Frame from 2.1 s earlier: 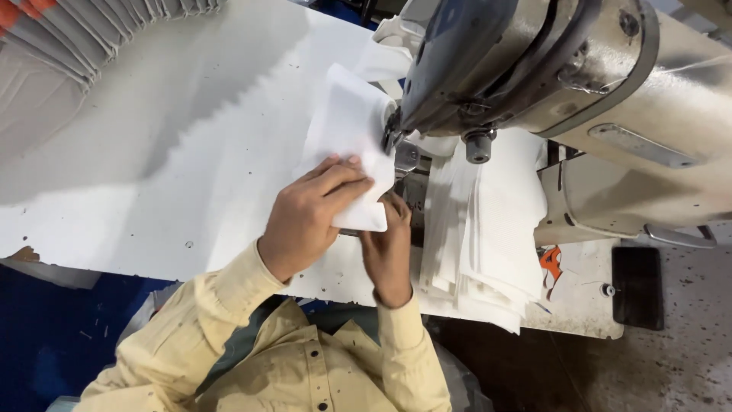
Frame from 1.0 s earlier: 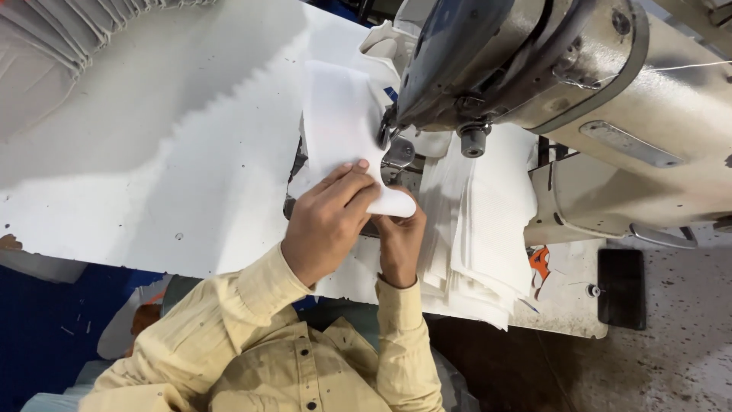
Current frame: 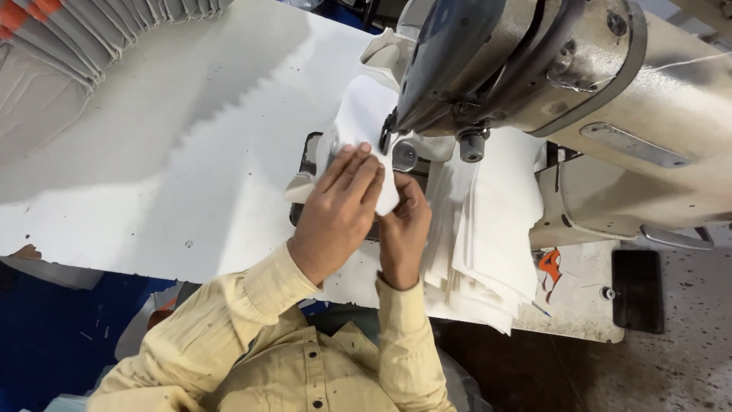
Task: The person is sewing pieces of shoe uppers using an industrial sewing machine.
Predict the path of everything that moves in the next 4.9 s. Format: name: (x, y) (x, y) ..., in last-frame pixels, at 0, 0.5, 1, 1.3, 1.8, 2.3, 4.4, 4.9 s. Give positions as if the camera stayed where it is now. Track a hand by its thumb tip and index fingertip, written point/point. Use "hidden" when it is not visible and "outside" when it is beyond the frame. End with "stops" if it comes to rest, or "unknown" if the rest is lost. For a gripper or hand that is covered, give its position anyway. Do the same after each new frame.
white and grey shoe upper with white lining: (357, 143) (348, 141) (351, 153) (346, 148) (349, 132) (338, 136) (389, 74) (400, 91)
left hand: (370, 191)/(377, 166) (359, 193)/(367, 174) (362, 199)/(366, 182) (366, 208)/(371, 193) (356, 181)/(366, 169) (365, 174)/(366, 162) (361, 141)/(366, 136) outside
right hand: (374, 191)/(383, 177) (335, 219)/(334, 202) (348, 216)/(340, 211) (338, 216)/(339, 212) (347, 186)/(341, 190) (357, 186)/(347, 172) unknown

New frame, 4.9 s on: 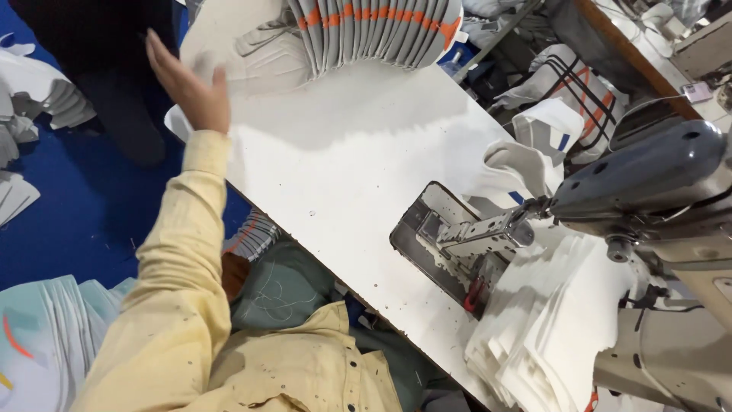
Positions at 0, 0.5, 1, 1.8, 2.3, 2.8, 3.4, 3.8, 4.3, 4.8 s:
white shoe upper with blue stripes: hidden (331, 167) (373, 185) (379, 178) stops
white fabric lining piece: hidden hidden hidden hidden hidden hidden hidden (634, 338) (643, 334) (381, 333)
left hand: (223, 72)/(171, 47) (320, 237)/(325, 232) (384, 276)/(383, 257) (335, 307)/(330, 298) (320, 322)/(314, 319) (343, 327)/(343, 313) (368, 356)/(372, 346) (522, 407)/(533, 395) (633, 344)/(621, 334) (387, 307)/(391, 294)

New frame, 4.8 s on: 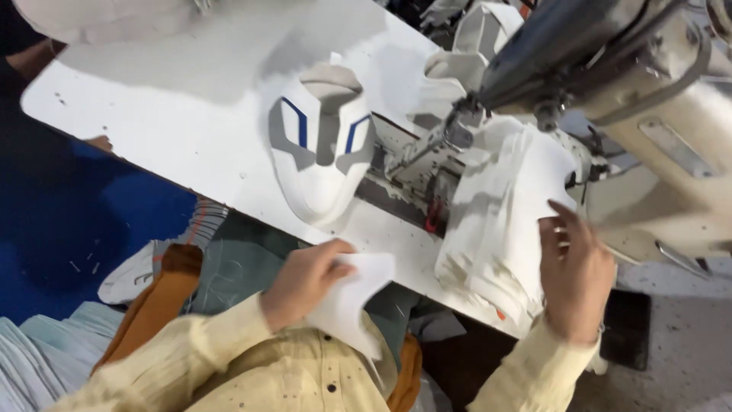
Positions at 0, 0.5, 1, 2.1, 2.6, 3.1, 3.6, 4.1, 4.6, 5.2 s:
white shoe upper with blue stripes: (321, 143) (323, 147) (341, 158) (392, 118) (430, 89) (426, 88) (425, 84) (429, 79) (374, 109) (412, 128)
white fabric lining piece: (352, 300) (339, 273) (333, 232) (398, 174) (418, 133) (394, 135) (387, 142) (397, 135) (418, 162) (432, 155)
left hand: (355, 271)/(356, 258) (332, 250)/(329, 239) (328, 207)/(328, 197) (398, 153)/(408, 116) (430, 112)/(441, 88) (420, 120)/(424, 115) (419, 118)/(418, 112) (427, 113)/(424, 105) (422, 147)/(418, 123) (437, 109)/(434, 84)
right hand: (532, 222)/(538, 200) (337, 148)/(345, 138) (352, 227)/(353, 196) (421, 158)/(441, 138) (455, 151)/(485, 127) outside (612, 272)/(677, 266) (601, 289)/(606, 270) (431, 199)/(422, 198) (457, 166)/(455, 172)

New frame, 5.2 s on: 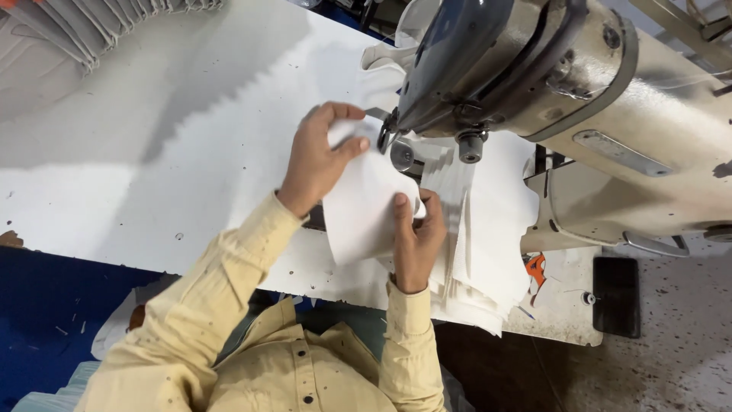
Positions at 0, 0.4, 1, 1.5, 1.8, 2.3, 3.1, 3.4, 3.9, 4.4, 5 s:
white shoe upper with blue stripes: (360, 143) (320, 150) (327, 181) (333, 170) (320, 166) (343, 172) hidden hidden (301, 150) (316, 181) (320, 156)
white fabric lining piece: (364, 197) (350, 173) (347, 174) (356, 170) (354, 176) (359, 135) (343, 150) (347, 139) (339, 139) (346, 153) (358, 138)
left hand: (364, 140)/(355, 114) (358, 246)/(367, 206) (337, 228)/(334, 217) (352, 229)/(367, 203) (350, 234)/(370, 215) (351, 165)/(360, 156) (329, 205)/(356, 188) (344, 192)/(360, 177) (351, 194)/(361, 174) (384, 217)/(389, 198) (363, 183)/(370, 162)
right hand: (400, 195)/(401, 197) (374, 243)/(383, 215) (391, 226)/(372, 243) (386, 211)/(361, 212) (375, 212)/(364, 217) (368, 174)/(337, 166) (342, 215)/(347, 199) (343, 201)/(341, 183) (360, 205)/(360, 192) (398, 204)/(399, 197) (371, 190)/(381, 176)

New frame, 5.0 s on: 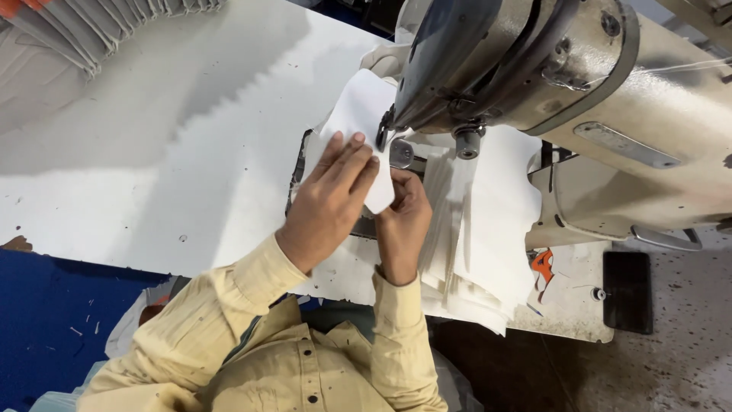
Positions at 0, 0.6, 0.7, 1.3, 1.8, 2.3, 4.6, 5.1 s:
white shoe upper with blue stripes: (318, 154) (342, 185) (342, 187) (315, 155) (317, 146) (326, 122) (350, 128) (371, 107)
white fabric lining piece: (357, 135) (360, 140) (360, 141) (362, 130) (362, 128) (369, 109) (376, 86) hidden
left hand: (362, 182)/(369, 160) (353, 175)/(366, 163) (354, 177)/(365, 163) (366, 194)/(369, 183) (362, 181)/(363, 172) (368, 165)/(363, 155) (339, 145)/(331, 117) (292, 159)/(292, 147)
right hand: (372, 188)/(382, 173) (344, 206)/(339, 188) (347, 203)/(341, 182) (344, 200)/(340, 197) (349, 193)/(342, 194) (353, 169)/(340, 173) outside outside

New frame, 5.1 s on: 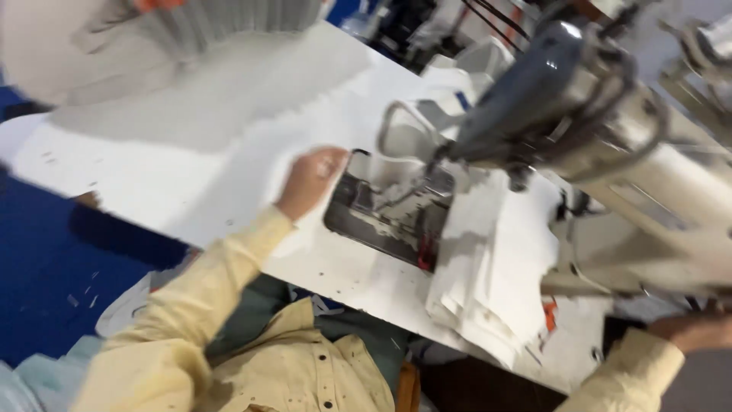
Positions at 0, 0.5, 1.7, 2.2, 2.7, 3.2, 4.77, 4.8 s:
white shoe upper with blue stripes: hidden hidden (333, 173) (333, 173) (333, 173) (327, 168) (371, 164) (380, 156)
white fabric lining piece: hidden hidden (554, 237) (554, 237) (492, 275) (310, 257) (367, 238) (376, 231)
stack of grey and orange shoe uppers: (154, 32) (154, 32) outside (174, 10) (176, 94) stops
left hand: (346, 162)/(346, 153) (83, 132)/(72, 129) outside (316, 18)/outside (363, 295)/(389, 258) (300, 243)/(295, 220) (368, 221)/(372, 179) (375, 216)/(382, 174)
right hand: outside/(723, 309) (702, 328)/(703, 327) (521, 240)/(533, 219) (527, 244)/(541, 220) (513, 323)/(493, 283) (367, 178)/(368, 145) (393, 214)/(393, 205) (399, 207)/(406, 193)

